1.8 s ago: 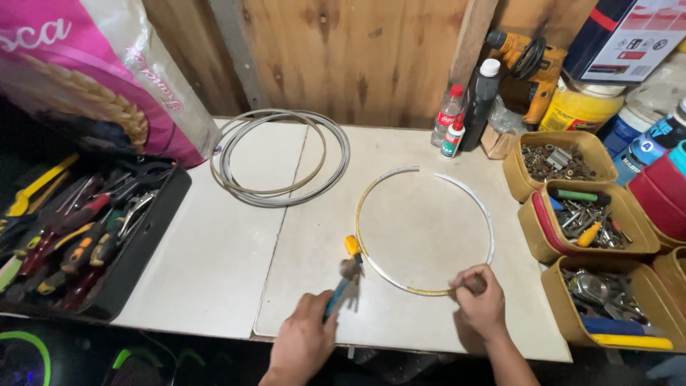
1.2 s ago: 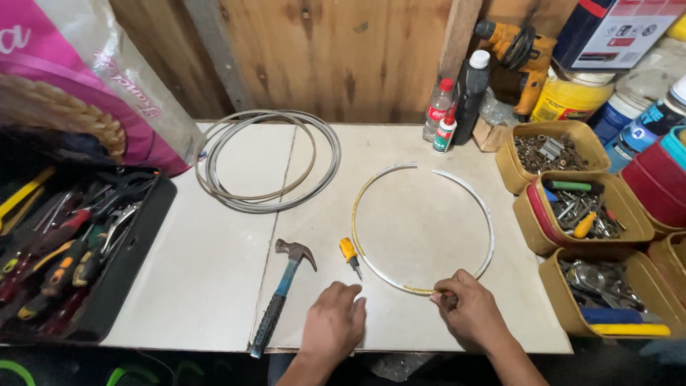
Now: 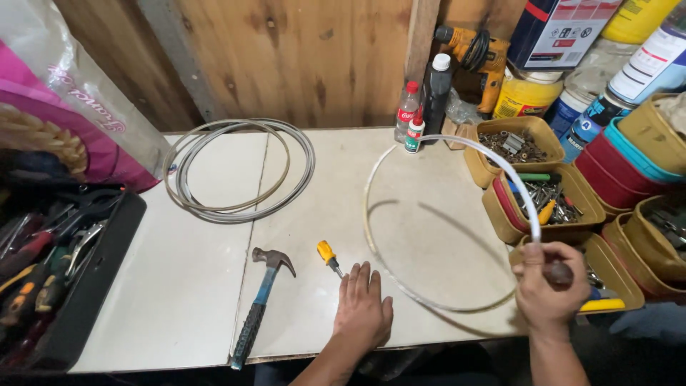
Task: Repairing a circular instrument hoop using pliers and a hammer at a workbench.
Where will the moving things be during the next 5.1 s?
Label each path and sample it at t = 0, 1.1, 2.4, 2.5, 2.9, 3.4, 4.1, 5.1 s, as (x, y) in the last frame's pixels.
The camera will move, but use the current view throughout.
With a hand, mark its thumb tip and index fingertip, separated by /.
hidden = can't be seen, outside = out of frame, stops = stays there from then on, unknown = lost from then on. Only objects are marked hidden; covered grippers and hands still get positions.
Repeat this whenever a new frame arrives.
open metal hoop with yellow patches: (451, 223) (497, 182) (428, 249) (416, 255) (405, 264) (402, 242) (415, 238) (422, 222)
screwdriver with worn red-brown handle: (557, 274) (675, 301) (566, 286) (547, 288) (524, 296) (557, 299) (580, 311) (572, 329)
left hand: (390, 298)/(375, 271) (414, 332)/(421, 290) (370, 299)/(381, 303) (370, 296)/(379, 304) (371, 295)/(377, 306) (327, 319)/(329, 326) (309, 297)/(317, 296) (304, 272)/(320, 253)
right hand: (530, 241)/(542, 248) (662, 269)/(653, 284) (537, 262)/(540, 273) (520, 267)/(521, 278) (498, 276)/(502, 285) (525, 282)/(520, 261) (547, 295)/(542, 271) (536, 312)/(534, 296)

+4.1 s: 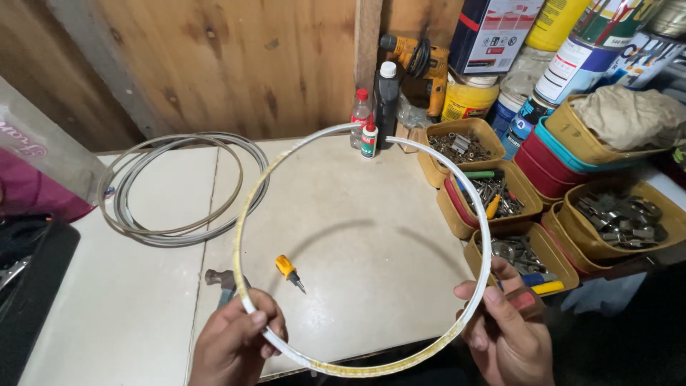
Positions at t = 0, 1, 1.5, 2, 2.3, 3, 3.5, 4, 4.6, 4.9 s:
open metal hoop with yellow patches: (362, 249) (369, 233) (376, 255) (382, 260) (385, 258) (380, 242) (375, 269) (374, 272) (366, 269) (364, 243)
screwdriver with worn red-brown handle: (521, 302) (515, 321) (518, 320) (516, 336) (519, 334) (519, 305) (508, 302) (507, 301) (498, 299) (484, 287)
left hand: (264, 318)/(273, 316) (258, 292)/(276, 270) (265, 294)/(286, 276) (271, 291)/(288, 277) (271, 290)/(288, 276) (285, 312)/(302, 285) (288, 327)/(308, 290) (291, 333)/(311, 293) (290, 337)/(319, 309) (329, 360)/(337, 342)
right hand: (492, 290)/(487, 267) (483, 308)/(481, 292) (487, 309)/(495, 310) (480, 327)/(494, 329) (485, 324)/(495, 326) (488, 283)/(504, 300) (481, 283)/(493, 299) (476, 286)/(488, 299) (467, 286)/(480, 292) (456, 277)/(472, 283)

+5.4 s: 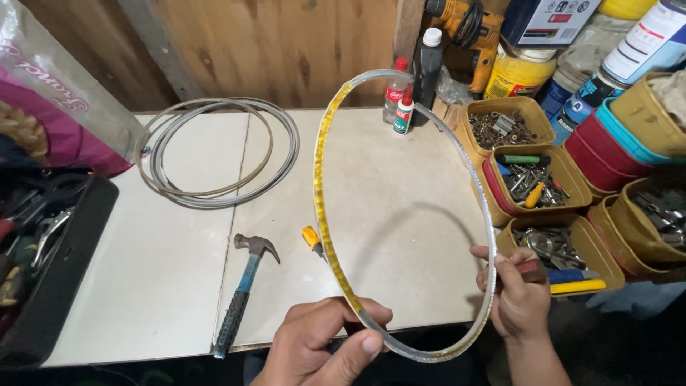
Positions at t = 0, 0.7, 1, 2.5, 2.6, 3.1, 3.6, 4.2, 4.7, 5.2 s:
open metal hoop with yellow patches: (405, 216) (430, 195) (402, 236) (400, 222) (400, 222) (390, 214) (384, 213) (385, 211) (390, 208) (379, 216)
claw hammer with blue handle: (242, 291) (242, 291) (242, 291) (239, 281) (240, 279) (245, 278) (252, 281) (255, 283) (251, 283) (256, 279)
screwdriver with worn red-brown handle: (528, 271) (566, 277) (483, 290) (385, 255) (384, 254) (388, 240) (377, 243) (385, 239) (369, 259) (416, 243)
left hand: (377, 337)/(384, 315) (347, 262)/(358, 254) (334, 244)/(343, 250) (263, 278)/(252, 262) (265, 288)/(254, 270) (263, 291)/(257, 272) (261, 293)/(255, 271) (266, 291)/(257, 273) stops
right hand: (496, 255)/(511, 261) (529, 257)/(540, 270) (462, 287)/(463, 295) (377, 266)/(379, 245) (377, 265)/(378, 245) (385, 245)/(384, 231) (372, 250)/(370, 246) (376, 247)/(374, 238) (363, 267)/(364, 259) (410, 252)/(408, 237)

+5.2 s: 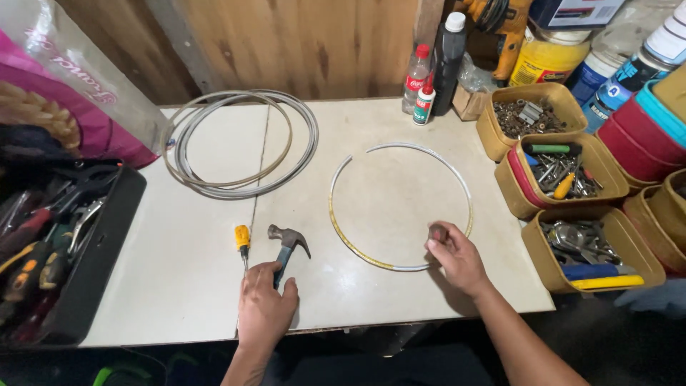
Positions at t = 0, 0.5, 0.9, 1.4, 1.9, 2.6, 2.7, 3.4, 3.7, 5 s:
claw hammer with blue handle: (279, 267) (279, 269) (279, 267) (280, 267) (278, 269) (295, 270) (311, 267) (366, 260) (354, 266) (334, 272)
screwdriver with worn red-brown handle: (437, 235) (410, 233) (413, 232) (413, 233) (412, 234) (411, 237) (411, 237) (411, 236) (410, 236) (385, 224)
left hand: (289, 283)/(280, 267) (289, 282)/(280, 267) (289, 282)/(280, 267) (290, 282)/(281, 267) (288, 283)/(275, 263) (297, 281)/(294, 268) (317, 275)/(314, 265) (370, 275)/(368, 254) (358, 279)/(357, 261) (337, 285)/(334, 269)
right hand: (430, 243)/(429, 228) (402, 243)/(405, 223) (406, 244)/(410, 221) (405, 244)/(407, 224) (404, 246)/(406, 227) (403, 249)/(406, 231) (403, 250)/(405, 233) (405, 250)/(405, 225) (407, 247)/(408, 222) (379, 240)/(377, 229)

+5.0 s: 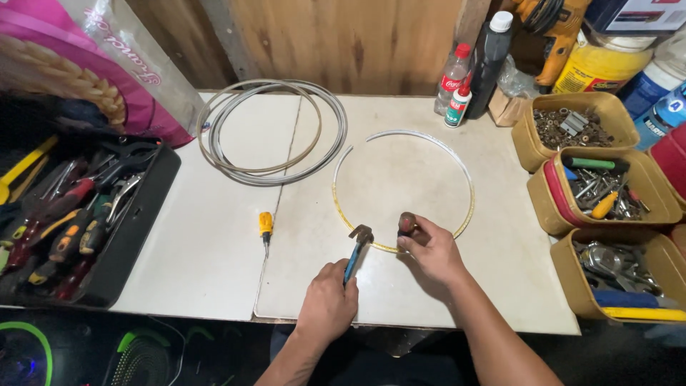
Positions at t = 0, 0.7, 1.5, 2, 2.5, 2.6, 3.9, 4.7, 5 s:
open metal hoop with yellow patches: (403, 192) (403, 192) (403, 192) (403, 192) (403, 192) (403, 192) (403, 192) (397, 201) (417, 213)
claw hammer with blue handle: (350, 267) (350, 268) (350, 268) (364, 247) (369, 250) (369, 249) (380, 246) (343, 268) (337, 261)
screwdriver with worn red-brown handle: (406, 225) (405, 228) (403, 231) (406, 231) (405, 232) (404, 233) (402, 237) (407, 232) (403, 246)
left hand: (352, 281)/(350, 265) (351, 282)/(350, 267) (351, 281)/(350, 265) (366, 260)/(362, 236) (370, 263)/(367, 242) (371, 263)/(368, 243) (380, 263)/(381, 244) (345, 283)/(339, 260) (336, 272)/(339, 254)
right hand: (399, 240)/(398, 229) (398, 242)/(398, 233) (397, 244)/(397, 232) (399, 244)/(400, 237) (398, 244)/(399, 240) (398, 245)/(398, 236) (397, 251)/(408, 255) (400, 243)/(402, 238) (392, 256)/(395, 255)

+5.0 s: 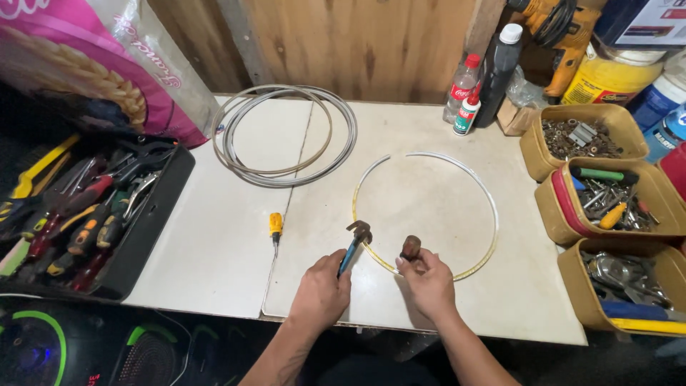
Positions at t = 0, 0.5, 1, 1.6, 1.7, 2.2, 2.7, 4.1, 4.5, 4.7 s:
claw hammer with blue handle: (345, 262) (343, 261) (344, 265) (344, 267) (344, 267) (343, 267) (343, 267) (344, 267) (367, 248) (380, 248)
screwdriver with worn red-brown handle: (411, 250) (399, 238) (398, 240) (396, 241) (397, 241) (398, 242) (398, 242) (397, 242) (397, 244) (395, 249)
left hand: (344, 273)/(347, 255) (347, 269)/(346, 246) (346, 275)/(342, 254) (346, 278)/(344, 259) (345, 278)/(344, 258) (346, 278)/(345, 258) (345, 278)/(344, 258) (346, 278)/(344, 257) (366, 269)/(365, 243) (369, 271)/(372, 263)

